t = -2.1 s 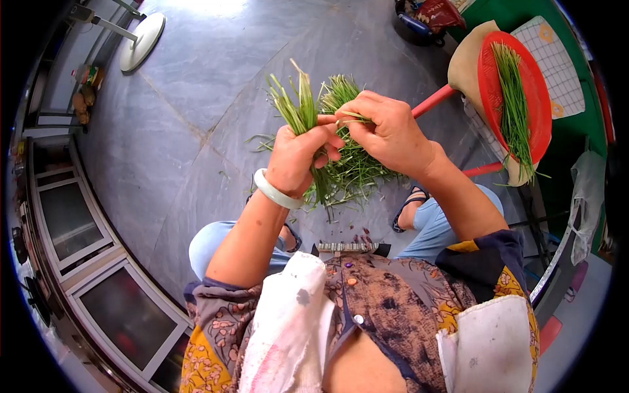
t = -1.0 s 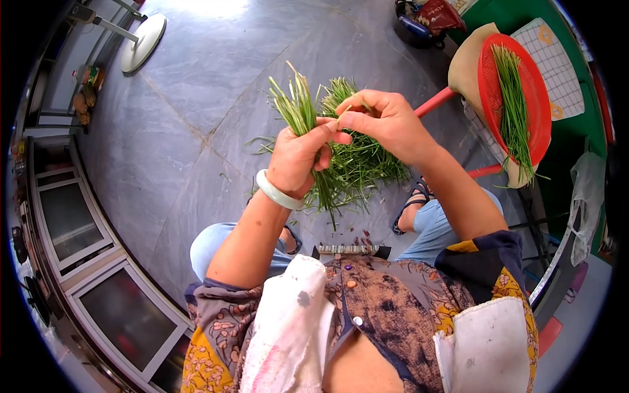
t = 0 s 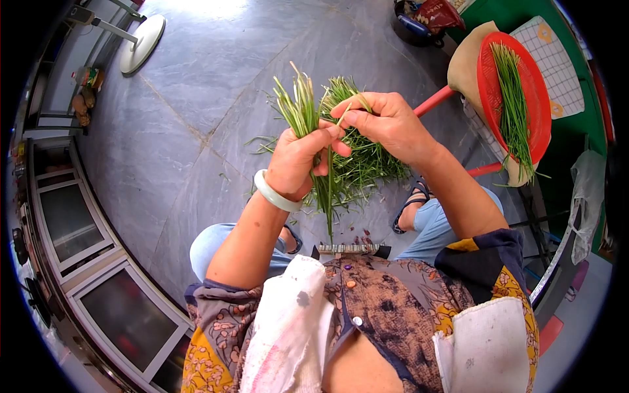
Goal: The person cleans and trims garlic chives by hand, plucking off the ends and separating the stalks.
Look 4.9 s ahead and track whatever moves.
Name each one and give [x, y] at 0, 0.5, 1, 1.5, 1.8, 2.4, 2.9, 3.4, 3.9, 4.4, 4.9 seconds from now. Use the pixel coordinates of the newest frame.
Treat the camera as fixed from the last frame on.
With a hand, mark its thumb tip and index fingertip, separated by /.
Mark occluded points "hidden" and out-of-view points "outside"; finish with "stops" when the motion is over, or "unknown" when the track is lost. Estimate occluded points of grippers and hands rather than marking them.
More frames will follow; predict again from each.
bunch of garlic chives: [307, 130] [305, 129] [306, 129] [303, 128] [305, 128] [305, 129] [322, 144] [316, 138] [312, 134] [315, 133] [298, 130]
small bunch of garlic chives: [367, 105] [366, 103] [367, 105] [365, 102] [369, 101] [364, 105] [417, 88] [445, 76] [389, 93] [405, 103] [430, 100]
left hand: [333, 129]/[341, 131] [332, 128]/[339, 128] [334, 127]/[338, 128] [330, 124]/[334, 125] [333, 126]/[336, 127] [331, 122]/[335, 126] [346, 143]/[351, 145] [342, 141]/[345, 143] [325, 136]/[349, 138] [332, 130]/[343, 139] [312, 114]/[321, 114]
right hand: [349, 118]/[339, 118] [351, 111]/[342, 114] [349, 115]/[347, 119] [348, 111]/[346, 111] [350, 107]/[349, 112] [345, 109]/[338, 109] [447, 42]/[436, 45] [485, 42]/[473, 41] [375, 89]/[358, 96] [396, 57]/[386, 60] [430, 49]/[420, 53]

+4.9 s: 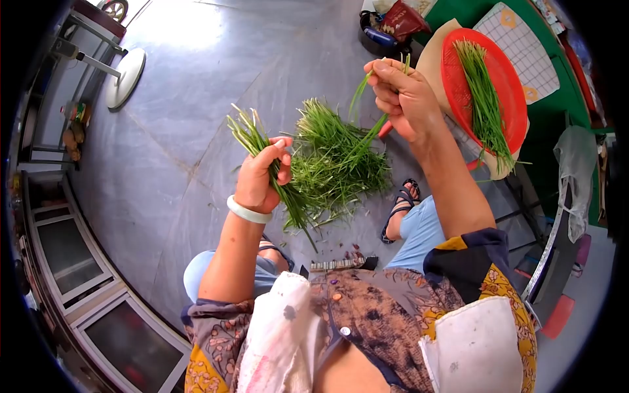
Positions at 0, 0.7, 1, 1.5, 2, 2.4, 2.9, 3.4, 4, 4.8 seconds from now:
bunch of garlic chives: [267, 159] [277, 161] [286, 164] [271, 164] [269, 156] [272, 159] [277, 160] [265, 161] [276, 159] [275, 160]
small bunch of garlic chives: [385, 113] [350, 118] [335, 123] [351, 138] [348, 147] [326, 131] [330, 129] [353, 107] [337, 132] [363, 104]
left hand: [278, 142]/[287, 141] [293, 158]/[309, 157] [301, 162]/[318, 161] [276, 141]/[291, 144] [293, 147]/[298, 141] [301, 154]/[302, 149] [303, 158]/[305, 154] [286, 155]/[291, 153] [301, 155]/[304, 154] [299, 158]/[305, 160]
right hand: [380, 63]/[370, 70] [341, 94]/[334, 112] [310, 124]/[304, 129] [330, 102]/[334, 113] [322, 116]/[324, 123] [302, 143]/[302, 141] [318, 139]/[310, 102] [336, 114]/[336, 114] [308, 145]/[307, 152] [336, 104]/[334, 111]

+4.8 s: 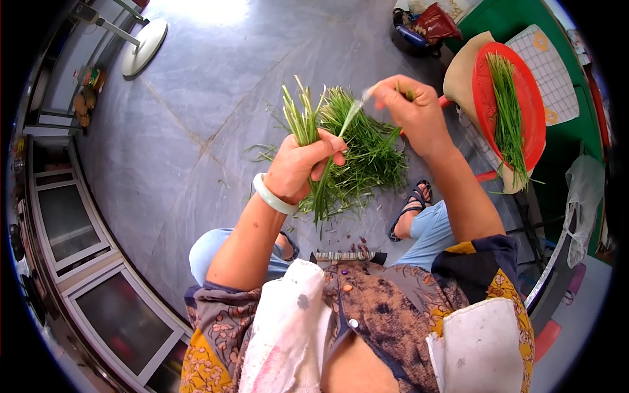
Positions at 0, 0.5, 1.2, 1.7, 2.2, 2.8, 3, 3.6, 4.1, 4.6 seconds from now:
bunch of garlic chives: [310, 140] [308, 139] [326, 145] [278, 143] [292, 139] [312, 140] [321, 145] [321, 145] [273, 135] [307, 137]
small bunch of garlic chives: [407, 98] [387, 113] [379, 113] [432, 103] [415, 108] [380, 131] [374, 115] [374, 136] [402, 123] [379, 139]
left hand: [336, 141]/[340, 145] [336, 139]/[340, 141] [347, 143]/[358, 151] [273, 110]/[283, 113] [307, 120]/[318, 124] [335, 137]/[344, 146] [341, 142]/[351, 150] [342, 136]/[356, 144] [283, 114]/[292, 116] [334, 131]/[340, 128]
right hand: [381, 93]/[376, 100] [357, 116]/[355, 122] [352, 106]/[349, 114] [442, 54]/[435, 60] [422, 62]/[417, 74] [369, 94]/[354, 103] [349, 110]/[342, 116] [349, 112]/[348, 116] [391, 79]/[394, 87] [360, 104]/[362, 109]

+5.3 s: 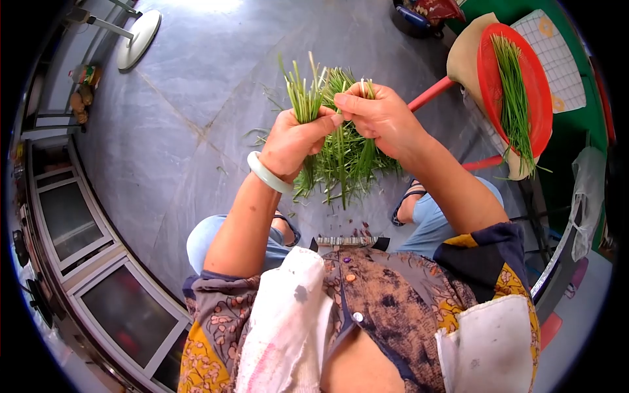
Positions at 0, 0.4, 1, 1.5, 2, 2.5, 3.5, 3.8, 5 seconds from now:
bunch of garlic chives: [307, 120] [294, 118] [300, 120] [304, 120] [297, 119] [309, 121] [329, 136] [328, 135] [276, 110]
small bunch of garlic chives: [369, 123] [366, 131] [358, 123] [362, 106] [366, 102] [361, 134] [354, 147] [354, 145] [383, 99]
left hand: [336, 118]/[338, 120] [317, 107]/[317, 115] [323, 109]/[327, 114] [327, 121]/[332, 124] [323, 117]/[329, 121] [334, 128]/[339, 125] [339, 154]/[334, 151] [339, 151]/[333, 150] [301, 102]/[306, 103]
right hand: [341, 97]/[346, 106] [336, 105]/[337, 112] [330, 119]/[331, 118] [350, 103]/[352, 102] [354, 104]/[356, 100] [350, 123]/[347, 119] [353, 150]/[359, 145] [353, 149]/[357, 141] [373, 98]/[385, 102]

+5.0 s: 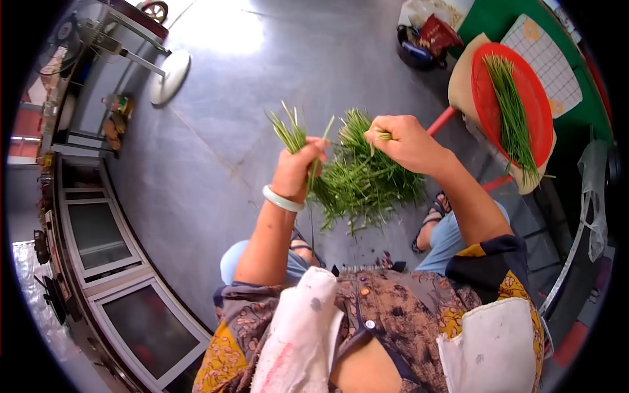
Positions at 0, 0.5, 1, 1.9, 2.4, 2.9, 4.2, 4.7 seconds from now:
bunch of garlic chives: [300, 150] [314, 156] [319, 160] [320, 161] [325, 162] [317, 158] [341, 165] [345, 169]
small bunch of garlic chives: [382, 137] [367, 138] [365, 147] [379, 130] [369, 141] [388, 133] [377, 133] [363, 137]
left hand: [319, 143]/[323, 144] [335, 151]/[339, 150] [336, 155]/[343, 159] [339, 158]/[346, 162] [343, 159]/[351, 163] [336, 152]/[345, 157] [359, 163]/[366, 164] [363, 172]/[369, 167]
right hand: [374, 136]/[385, 138] [345, 143]/[342, 145] [346, 149]/[344, 153] [360, 129]/[362, 135] [349, 146]/[352, 152] [369, 116]/[368, 124] [354, 132]/[358, 139] [344, 141]/[347, 146]

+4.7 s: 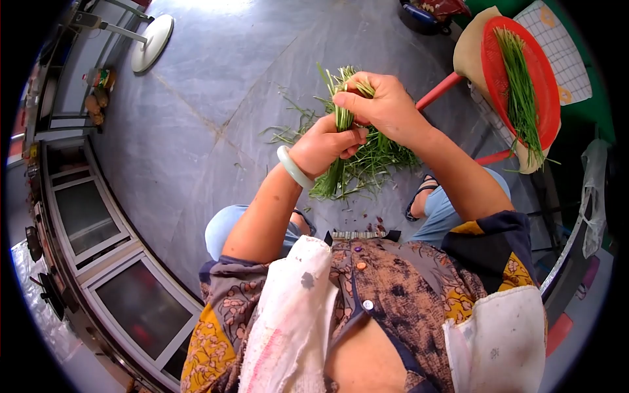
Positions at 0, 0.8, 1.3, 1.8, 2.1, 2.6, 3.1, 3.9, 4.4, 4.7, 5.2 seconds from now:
bunch of garlic chives: [342, 128] [327, 122] [326, 119] [320, 116] [323, 115] [318, 113] [288, 119] [316, 119] [326, 121] [324, 121] [315, 119]
small bunch of garlic chives: [365, 92] [381, 111] [436, 60] [450, 66] [387, 113] [382, 107] [402, 94] [383, 113] [391, 108] [392, 106] [398, 83]
left hand: [363, 132]/[370, 127] [333, 104]/[349, 102] [343, 112]/[340, 125] [329, 103]/[346, 108] [336, 105]/[351, 107] [328, 100]/[341, 102] [284, 94]/[292, 96] [335, 104]/[344, 105] [348, 114]/[356, 117] [346, 117]/[352, 120] [334, 105]/[339, 108]
right hand: [342, 95]/[345, 101] [356, 77]/[344, 79] [476, 18]/[462, 25] [461, 20]/[447, 30] [358, 73]/[358, 84] [360, 70]/[359, 79] [389, 55]/[389, 62] [360, 75]/[364, 82] [368, 68]/[373, 73] [372, 63]/[377, 71] [384, 49]/[380, 56]

